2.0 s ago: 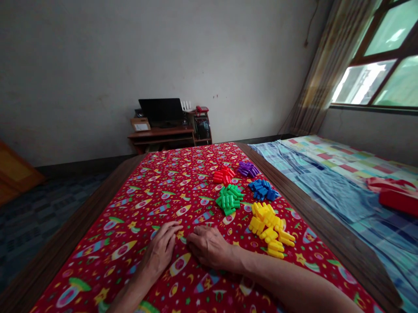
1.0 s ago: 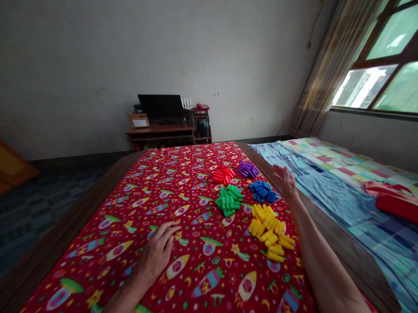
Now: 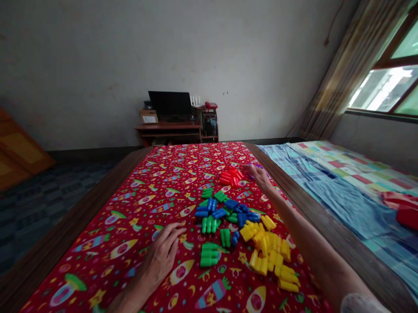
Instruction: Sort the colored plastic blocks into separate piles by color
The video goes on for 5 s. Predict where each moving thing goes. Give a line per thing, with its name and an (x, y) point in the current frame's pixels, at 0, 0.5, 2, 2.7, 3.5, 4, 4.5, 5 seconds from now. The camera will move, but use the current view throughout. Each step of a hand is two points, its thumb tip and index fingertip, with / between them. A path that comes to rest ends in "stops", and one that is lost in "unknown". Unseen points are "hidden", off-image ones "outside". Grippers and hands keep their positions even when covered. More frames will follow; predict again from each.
bunch of yellow blocks: (269, 250) (269, 250) (269, 250) (201, 233) (178, 220) (173, 266) stops
bunch of green blocks: (214, 224) (214, 224) (202, 257) (161, 252) (131, 261) (143, 257) (139, 256) (134, 258)
bunch of red blocks: (231, 177) (228, 178) (156, 243) (156, 243) hidden hidden hidden hidden
bunch of purple blocks: (257, 167) (241, 173) (171, 240) (171, 240) hidden hidden hidden hidden
left hand: (176, 238)/(186, 232) (175, 238)/(186, 231) outside (205, 264)/(213, 256) (183, 252)/(193, 237) (151, 278)/(140, 236) (127, 255)/(109, 223) (141, 202)/(142, 198)
right hand: (252, 166)/(242, 169) (244, 164)/(238, 169) (244, 204)/(234, 198) (209, 213)/(197, 206) (196, 244)/(184, 232) (206, 190)/(204, 186) (162, 189)/(158, 189) (149, 202)/(146, 205)

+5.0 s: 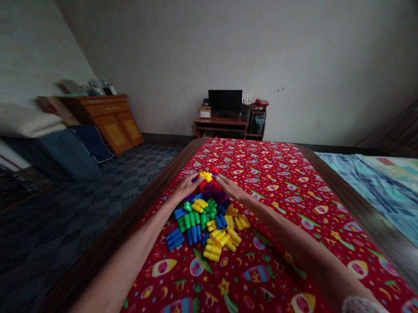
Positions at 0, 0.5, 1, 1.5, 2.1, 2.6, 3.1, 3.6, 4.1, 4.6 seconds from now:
bunch of yellow blocks: (223, 233) (216, 239) hidden hidden hidden hidden hidden hidden hidden hidden
left hand: (205, 177)/(202, 175) (203, 224)/(203, 193) (193, 198)/(194, 185) (206, 197)/(207, 193) (198, 269)/(204, 241) (202, 194)/(202, 177) (197, 207)/(200, 190) (199, 212)/(201, 193) (199, 216)/(197, 195) (215, 216)/(223, 207)
right hand: (214, 178)/(208, 180) (226, 255)/(212, 217) (212, 180)/(208, 170) (225, 195)/(217, 184) (209, 173)/(207, 172) (205, 226)/(201, 194) (227, 208)/(219, 195) (223, 228)/(212, 208) (221, 216)/(214, 201) (230, 220)/(225, 201)

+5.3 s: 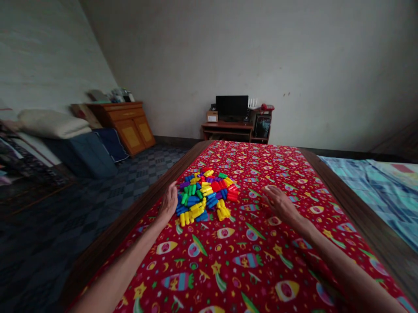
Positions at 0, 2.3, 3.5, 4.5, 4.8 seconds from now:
right hand: (265, 199)/(260, 192) (304, 197)/(296, 193) (304, 196)/(295, 192) (302, 194)/(295, 194) (292, 215)/(282, 194)

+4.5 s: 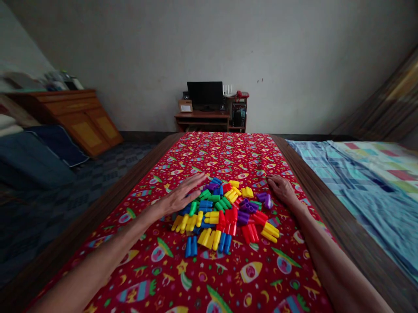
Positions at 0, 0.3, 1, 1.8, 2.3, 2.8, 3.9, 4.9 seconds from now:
yellow plastic block: hidden hidden hidden hidden hidden (231, 163) (276, 164) hidden
left hand: (200, 195)/(207, 179) (180, 268)/(187, 209) (215, 236)/(217, 195) (219, 215)/(226, 192) (208, 189)/(206, 175) (200, 168)/(209, 171) (202, 170)/(206, 173) (202, 172)/(207, 173)
right hand: (268, 180)/(263, 180) (257, 201)/(250, 183) (242, 220)/(238, 191) (228, 205)/(223, 189) (233, 188)/(233, 176) (236, 169)/(232, 165) (273, 165)/(276, 160) unknown

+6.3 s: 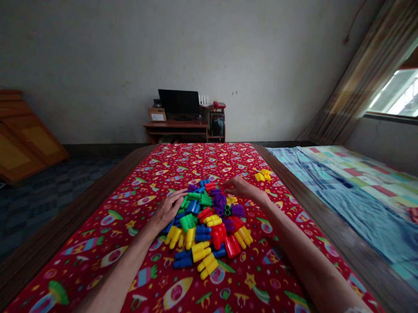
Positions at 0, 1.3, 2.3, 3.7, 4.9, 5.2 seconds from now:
red plastic block: (211, 186) (233, 181) (235, 177) stops
yellow plastic block: (231, 200) (231, 200) (231, 200) (231, 200) (234, 187) (263, 166)
right hand: (229, 188)/(224, 188) (233, 177)/(236, 172) (218, 192)/(212, 190) (230, 180)/(232, 181) (233, 189)/(232, 185) (257, 167)/(261, 163)

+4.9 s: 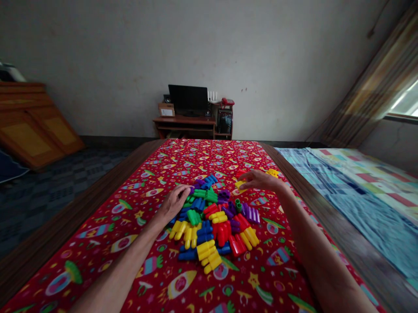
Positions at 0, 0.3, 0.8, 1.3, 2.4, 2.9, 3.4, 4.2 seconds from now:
yellow plastic block: (240, 185) (271, 165) (269, 168) (264, 171) stops
purple plastic block: (223, 196) (223, 196) (223, 196) (223, 196) (261, 176) (280, 190) (282, 193) (282, 193)
purple plastic block: (252, 214) (252, 214) (252, 214) (252, 214) (252, 214) (252, 214) (254, 215) (275, 196)
right hand: (240, 187)/(238, 183) (265, 166)/(269, 163) (268, 168)/(270, 168) (265, 166)/(263, 165) (261, 179)/(259, 179) (270, 190)/(269, 186) (254, 226)/(242, 208) (280, 196)/(272, 193)

